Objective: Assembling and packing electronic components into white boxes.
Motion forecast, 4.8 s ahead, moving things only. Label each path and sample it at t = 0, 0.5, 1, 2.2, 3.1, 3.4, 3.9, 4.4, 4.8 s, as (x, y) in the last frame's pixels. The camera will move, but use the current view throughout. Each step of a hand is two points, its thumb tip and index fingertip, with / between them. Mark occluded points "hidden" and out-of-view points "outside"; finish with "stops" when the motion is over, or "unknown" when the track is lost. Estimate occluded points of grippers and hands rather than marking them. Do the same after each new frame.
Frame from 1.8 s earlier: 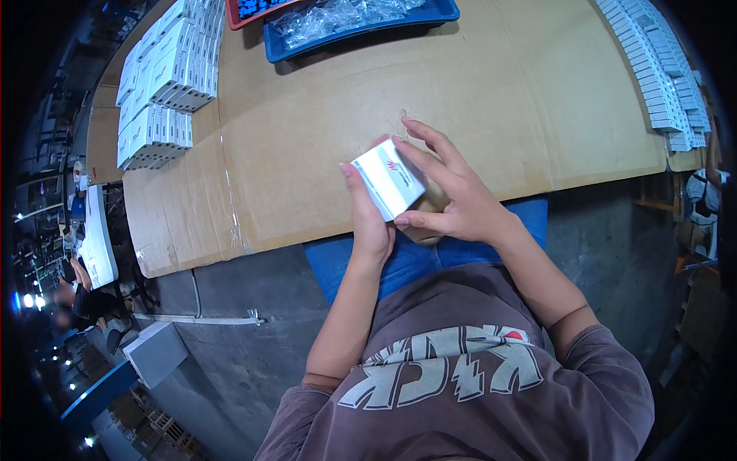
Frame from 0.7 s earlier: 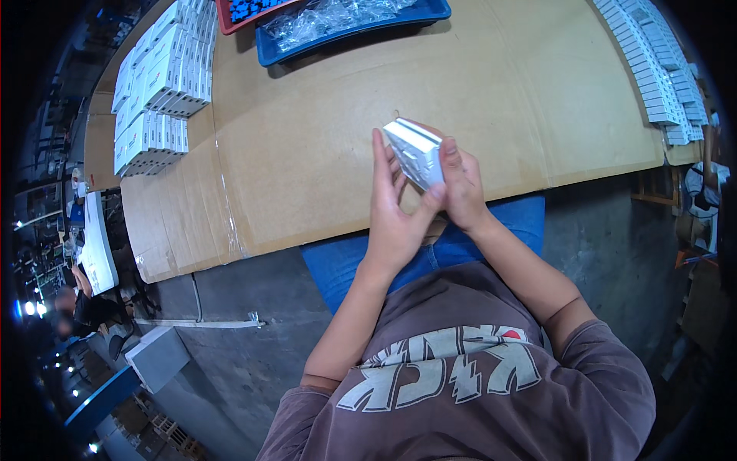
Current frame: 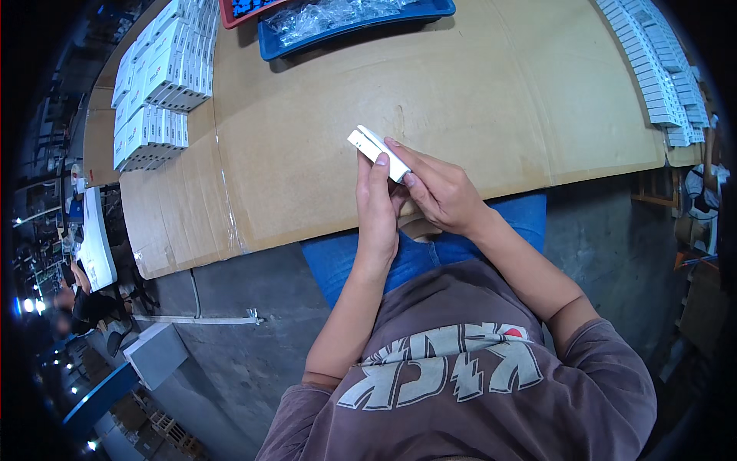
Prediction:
white plastic switch base with terminals: (374, 156) (371, 155) (364, 154) (398, 161) (374, 162) (377, 169) (377, 177) (373, 175) (371, 186)
white square cover plate: (386, 150) (382, 149) (376, 151) (408, 161) (387, 159) (389, 157) (388, 168) (385, 168) (383, 177)
left hand: (383, 156)/(380, 139) (378, 155)/(389, 148) (375, 158)/(380, 141) (380, 144)/(415, 140) (388, 168)/(356, 127) (392, 190)/(357, 138) (415, 205)/(353, 137) (384, 194)/(355, 142) (373, 204)/(354, 148)
right hand: (406, 179)/(391, 143) (404, 170)/(390, 145) (401, 173)/(386, 144) (401, 196)/(399, 129) (402, 159)/(388, 141) (388, 167)/(379, 152) (387, 183)/(375, 160) (388, 183)/(375, 156) (389, 187)/(372, 164)

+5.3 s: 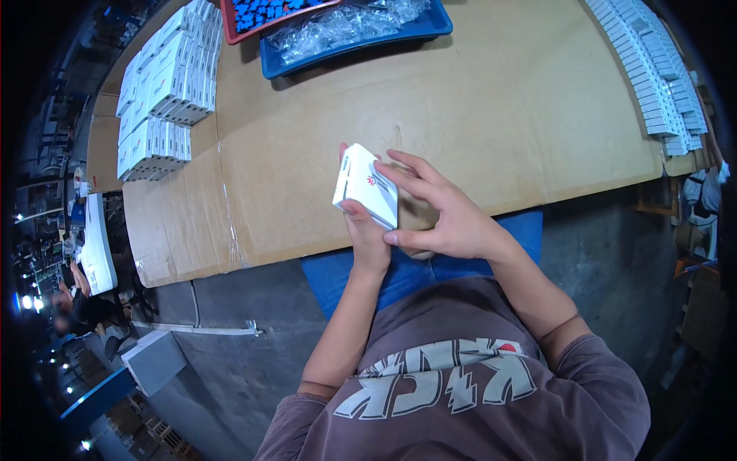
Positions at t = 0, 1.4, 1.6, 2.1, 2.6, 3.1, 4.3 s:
white plastic switch base with terminals: (348, 184) (356, 171) (354, 170) (375, 176) (392, 171) (372, 181) (368, 186)
white square cover plate: (373, 187) (380, 175) (383, 176) (389, 170) (401, 167) (385, 181) (387, 189)
left hand: (347, 217)/(345, 149) (346, 169)/(387, 151) (349, 171)/(385, 153) (367, 168)/(396, 160) (419, 202)/(358, 137) (341, 169)/(360, 136) (341, 203)/(361, 131)
right hand: (392, 235)/(381, 169) (405, 211)/(388, 168) (406, 200)/(395, 164) (412, 191)/(403, 165) (408, 165)/(392, 157) (382, 207)/(385, 169) (397, 217)/(395, 179)

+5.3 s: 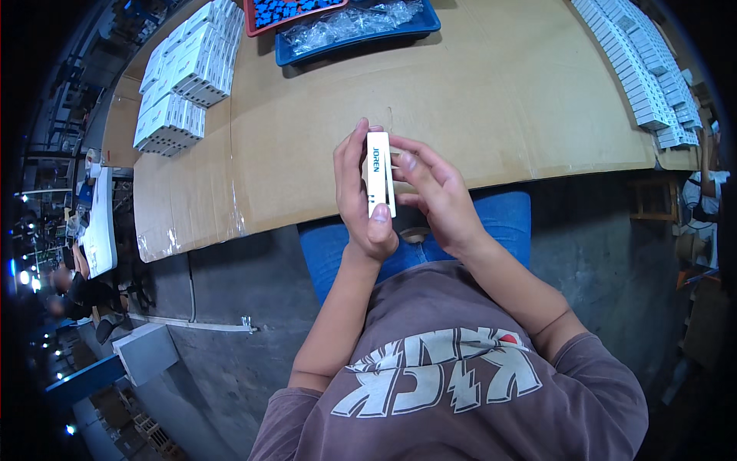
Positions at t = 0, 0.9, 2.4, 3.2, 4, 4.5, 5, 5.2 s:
white plastic switch base with terminals: (377, 174) (371, 181) (349, 126) (367, 134) (373, 136) (359, 133) (366, 143) (367, 149)
white square cover plate: (389, 175) (387, 179) (374, 139) (380, 133) (381, 130) (369, 134) (381, 133) (386, 133)
left hand: (380, 201)/(356, 125) (392, 226)/(352, 129) (346, 123)/(376, 120) (365, 124)/(383, 129) (394, 158)/(353, 100) (339, 128)/(358, 108) (343, 138)/(364, 111) (332, 142)/(359, 115)
right hand: (397, 161)/(388, 143) (402, 178)/(383, 148) (393, 168)/(380, 129) (394, 154)/(384, 128) (386, 138)/(380, 132) (370, 169)/(375, 126) (390, 163)/(389, 127) (397, 159)/(390, 127)

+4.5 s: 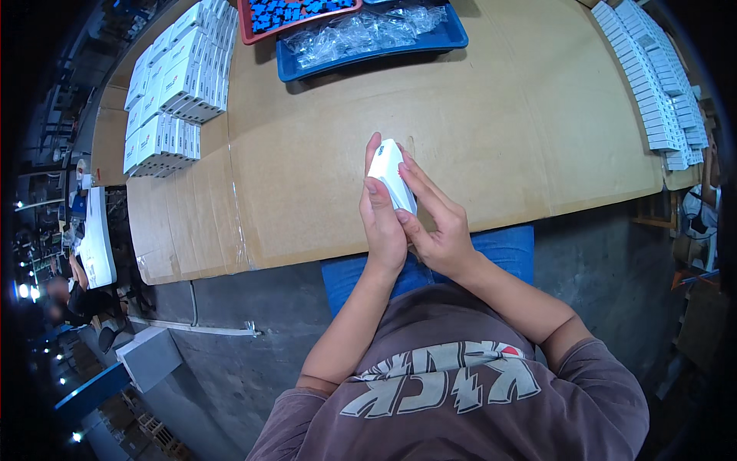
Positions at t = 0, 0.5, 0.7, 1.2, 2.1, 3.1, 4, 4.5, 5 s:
white plastic switch base with terminals: (383, 175) (393, 190) (393, 194) (390, 189) (371, 136) (365, 165) stops
white square cover plate: (396, 177) (411, 180) (415, 177) (423, 168) (431, 126) (430, 144) stops
small clear plastic bag of screws: hidden hidden hidden hidden hidden hidden hidden (450, 20) (441, 39)
left hand: (366, 179)/(379, 139) (373, 192)/(387, 144) (357, 192)/(381, 147) (355, 176)/(380, 146) (407, 170)/(392, 136) (392, 198)/(377, 191) (390, 206)/(375, 183) (382, 202)/(365, 183) (366, 200)/(354, 183)
right hand: (395, 215)/(401, 166) (420, 214)/(418, 171) (427, 208)/(418, 169) (446, 174)/(446, 134) (439, 154)/(434, 135) (437, 177)/(433, 153) (395, 31)/(418, 26) (442, 19)/(443, 12) (451, 34)/(453, 22)

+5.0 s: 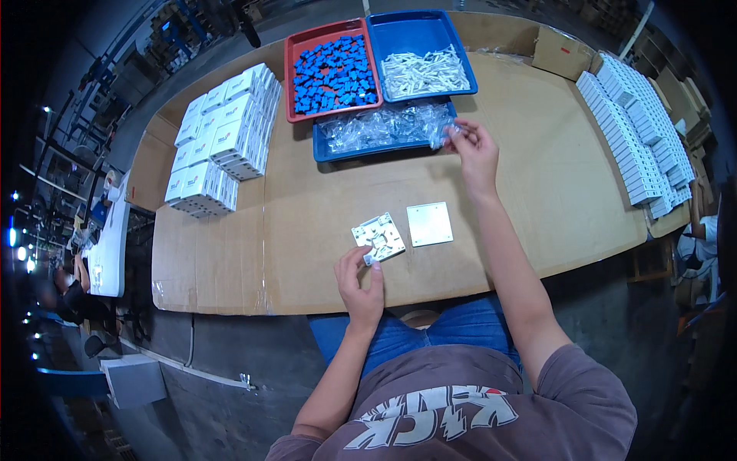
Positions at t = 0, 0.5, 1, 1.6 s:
small clear plastic bag of screws: (444, 135) (410, 235) (414, 236) (424, 241)
left hand: (376, 264)/(367, 250) (392, 231)/(397, 231) (398, 235)/(401, 236) (406, 234)/(411, 233)
right hand: (452, 130)/(454, 120) (425, 231)/(423, 222) (442, 209)/(438, 203) (437, 219)/(424, 225)

